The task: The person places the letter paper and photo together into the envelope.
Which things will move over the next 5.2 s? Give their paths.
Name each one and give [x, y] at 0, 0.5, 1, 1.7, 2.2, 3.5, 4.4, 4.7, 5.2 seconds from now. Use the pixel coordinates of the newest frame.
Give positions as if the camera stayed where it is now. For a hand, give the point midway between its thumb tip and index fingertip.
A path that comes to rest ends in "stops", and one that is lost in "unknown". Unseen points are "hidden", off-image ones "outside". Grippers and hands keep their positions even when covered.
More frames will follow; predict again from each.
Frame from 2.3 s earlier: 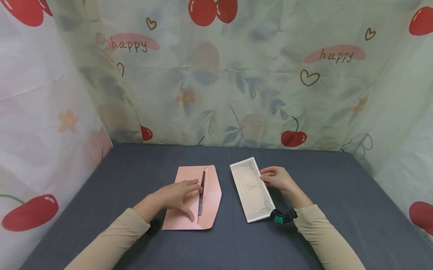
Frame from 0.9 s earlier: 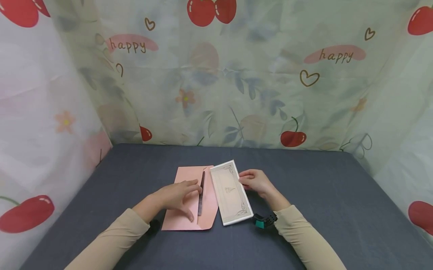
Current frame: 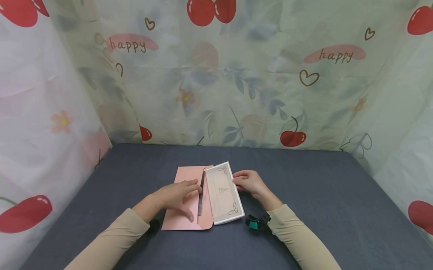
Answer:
folded cream letter paper with ornate border: [224, 193] [221, 193] [217, 193] [215, 193] [211, 195] [210, 196] stops
right hand: [232, 177] [230, 176] [227, 178] [226, 179] [223, 181] [219, 182] [215, 181] stops

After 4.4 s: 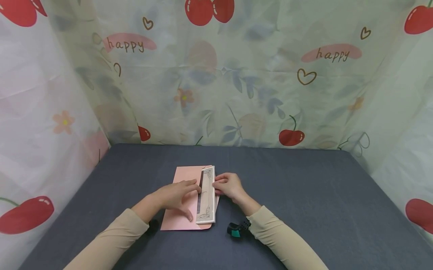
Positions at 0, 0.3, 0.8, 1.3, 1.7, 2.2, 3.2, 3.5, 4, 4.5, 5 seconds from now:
right hand: [214, 181] [212, 181] [211, 181] [210, 181] [209, 182] [208, 183] [205, 183] stops

